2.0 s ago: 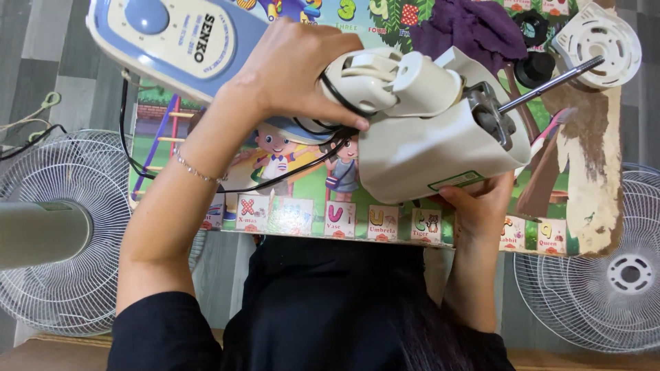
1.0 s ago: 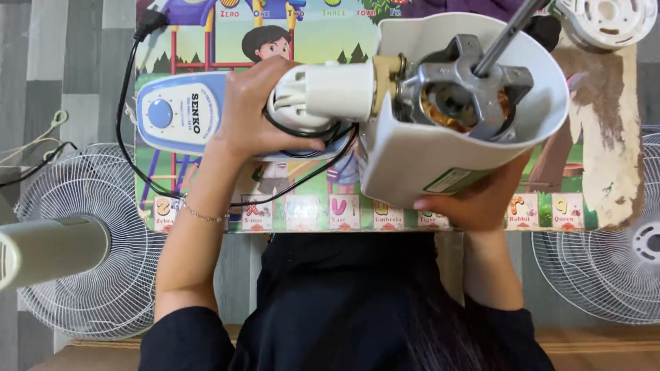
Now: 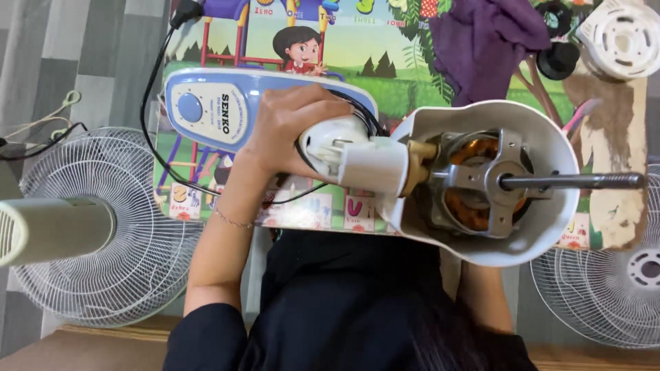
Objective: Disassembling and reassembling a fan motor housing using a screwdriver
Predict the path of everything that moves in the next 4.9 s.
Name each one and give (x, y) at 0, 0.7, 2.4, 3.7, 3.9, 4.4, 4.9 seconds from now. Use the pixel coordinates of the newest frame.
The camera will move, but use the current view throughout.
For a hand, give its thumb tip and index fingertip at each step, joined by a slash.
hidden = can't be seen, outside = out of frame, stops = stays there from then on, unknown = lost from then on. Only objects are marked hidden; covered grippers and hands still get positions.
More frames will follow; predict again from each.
blue and white Senko fan body with motor: (325, 146) (309, 150) (325, 124) (316, 128) (315, 129) (315, 133) (317, 136)
white slotted round motor cover: (622, 41) (622, 41) hidden (497, 177) (485, 172) (471, 170) (458, 168)
left hand: (347, 184)/(352, 116) (308, 179)/(320, 129) (344, 148)/(341, 104) (337, 137)/(333, 105) (341, 147)/(332, 108) (345, 149)/(335, 107) (348, 154)/(334, 107)
right hand: (434, 194)/(458, 133) (451, 208)/(463, 147) unknown

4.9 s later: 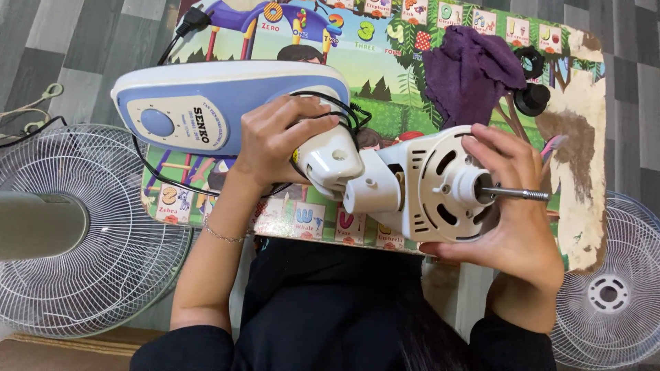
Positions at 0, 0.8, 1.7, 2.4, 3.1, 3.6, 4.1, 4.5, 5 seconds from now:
blue and white Senko fan body with motor: (318, 146) (303, 136) (306, 144) (319, 140) (318, 141) (320, 139) (319, 138) (316, 139) (314, 141)
white slotted round motor cover: (459, 187) (436, 191) (439, 193) (439, 193) (424, 207) stops
left hand: (346, 165)/(336, 120) (426, 253)/(413, 152) (416, 270)/(408, 163) (430, 251)/(405, 163) (411, 256)/(407, 177) (415, 256)/(407, 187) stops
right hand: (429, 251)/(462, 144) (496, 183)/(477, 137) (502, 188)/(475, 154) (518, 208)/(519, 201) (424, 287)/(486, 180) (459, 246)/(434, 228) (474, 233)/(434, 217) (463, 221)/(457, 196) (462, 228)/(462, 183)

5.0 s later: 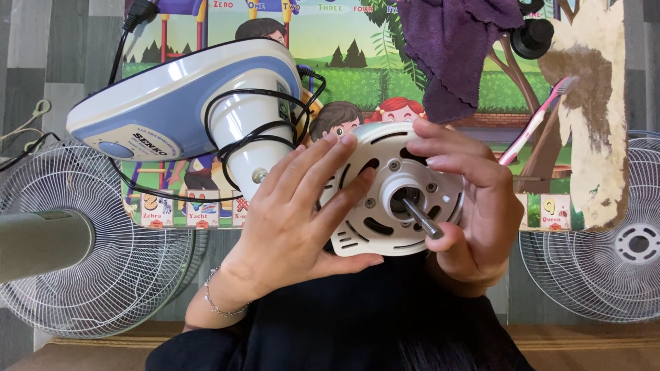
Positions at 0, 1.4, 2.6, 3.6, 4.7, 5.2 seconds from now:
white slotted round motor cover: (394, 191) (400, 196) (424, 210) (401, 202) (398, 205) (399, 208)
left hand: (387, 252)/(373, 171) (371, 316)/(378, 180) (419, 230)/(475, 134) (429, 225)/(421, 126) (418, 271)/(428, 130) (417, 281)/(431, 150)
right hand: (428, 225)/(435, 165) (427, 240)/(422, 185) (497, 262)/(488, 146) (383, 282)/(449, 141) (391, 278)/(449, 144) (392, 280)/(447, 143)

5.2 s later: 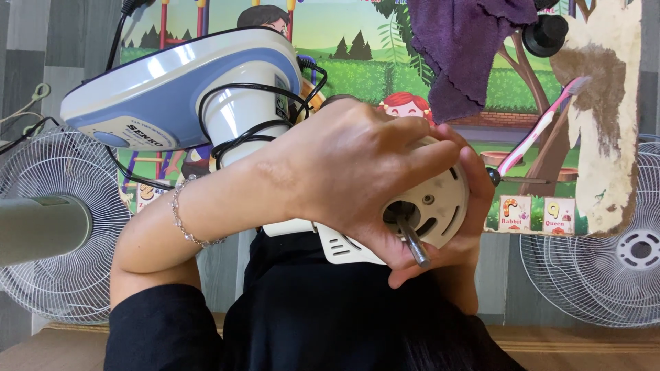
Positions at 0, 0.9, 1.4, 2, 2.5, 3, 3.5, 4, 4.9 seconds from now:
blue and white Senko fan body with motor: (247, 124) (250, 132) (250, 133) (252, 135) (252, 134) (252, 135) (253, 133) (262, 127) (252, 129)
left hand: (422, 284)/(441, 150) (428, 255)/(449, 160) (432, 262)/(415, 169) (430, 265)/(417, 169) (428, 269)/(420, 169) (429, 269)/(418, 172) (430, 272)/(418, 171) (432, 274)/(420, 169) (428, 253)/(426, 167)
right hand: (395, 281)/(458, 143) (389, 234)/(460, 164) (394, 210)/(454, 162) (386, 218)/(457, 173) (388, 224)/(458, 175) (383, 256)/(452, 174) (490, 190)/(530, 137) (581, 116)/(599, 94) outside

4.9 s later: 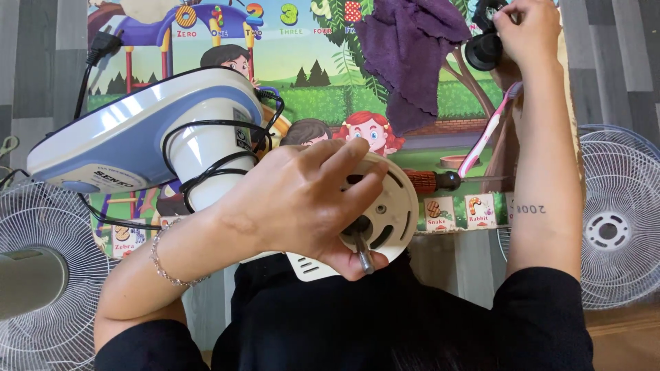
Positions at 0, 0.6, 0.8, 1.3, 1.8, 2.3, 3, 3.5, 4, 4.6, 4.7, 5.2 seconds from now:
blue and white Senko fan body with motor: (211, 157) (204, 159) (202, 160) (192, 156) (191, 161) (195, 158) (192, 160) (189, 158) (189, 159) (187, 161) (190, 161) (195, 160)
white slotted round motor cover: (363, 216) (361, 219) (362, 219) (360, 212) (354, 212) (351, 214) (349, 216) (348, 212) (349, 214) stops
left hand: (385, 250)/(373, 173) (388, 248)/(369, 172) (390, 253)/(372, 169) (397, 248)/(372, 155) (393, 247)/(367, 164) (383, 235)/(362, 165) (384, 246)/(357, 165) (382, 240)/(357, 165) (385, 238)/(360, 162) (384, 244)/(358, 168) (383, 247)/(362, 168) (385, 248)/(365, 168)
right hand: (497, 16)/(501, 14) (494, 4)/outside (495, 2)/outside (470, 87)/(469, 86) (392, 213)/(387, 206) (399, 214)/(378, 206) (390, 203)/(375, 197) (380, 203)/(380, 196) (387, 199)/(379, 195) (384, 192)/(388, 196) (390, 204)/(383, 200) (386, 206)/(381, 201)

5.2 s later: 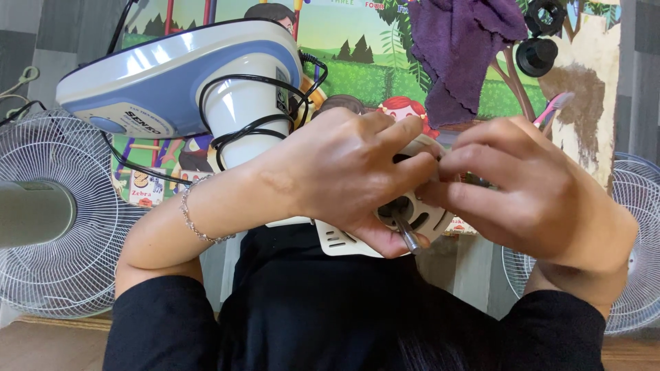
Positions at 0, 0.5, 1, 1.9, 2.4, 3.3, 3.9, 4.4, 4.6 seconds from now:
blue and white Senko fan body with motor: (250, 115) (240, 120) (243, 119) (243, 126) (250, 122) (252, 130) (244, 123) (263, 105) (262, 104)
white slotted round motor cover: (396, 204) (391, 214) (392, 213) (392, 210) (393, 207) (395, 213) (390, 210) (399, 189) (394, 188)
left hand: (428, 239)/(422, 154) (424, 256)/(414, 164) (421, 246)/(418, 162) (415, 233)/(430, 156) (416, 222)/(424, 159) (415, 231)/(431, 164) (409, 236)/(426, 158) (420, 237)/(419, 147) (417, 236)/(415, 145)
right hand: (436, 196)/(432, 190) (432, 216)/(424, 198) (447, 209)/(435, 192) (447, 214)/(438, 196) (440, 206)/(429, 186) (435, 208)/(430, 204) (440, 194)/(432, 189) (476, 202)/(478, 185) (456, 195)/(452, 161)

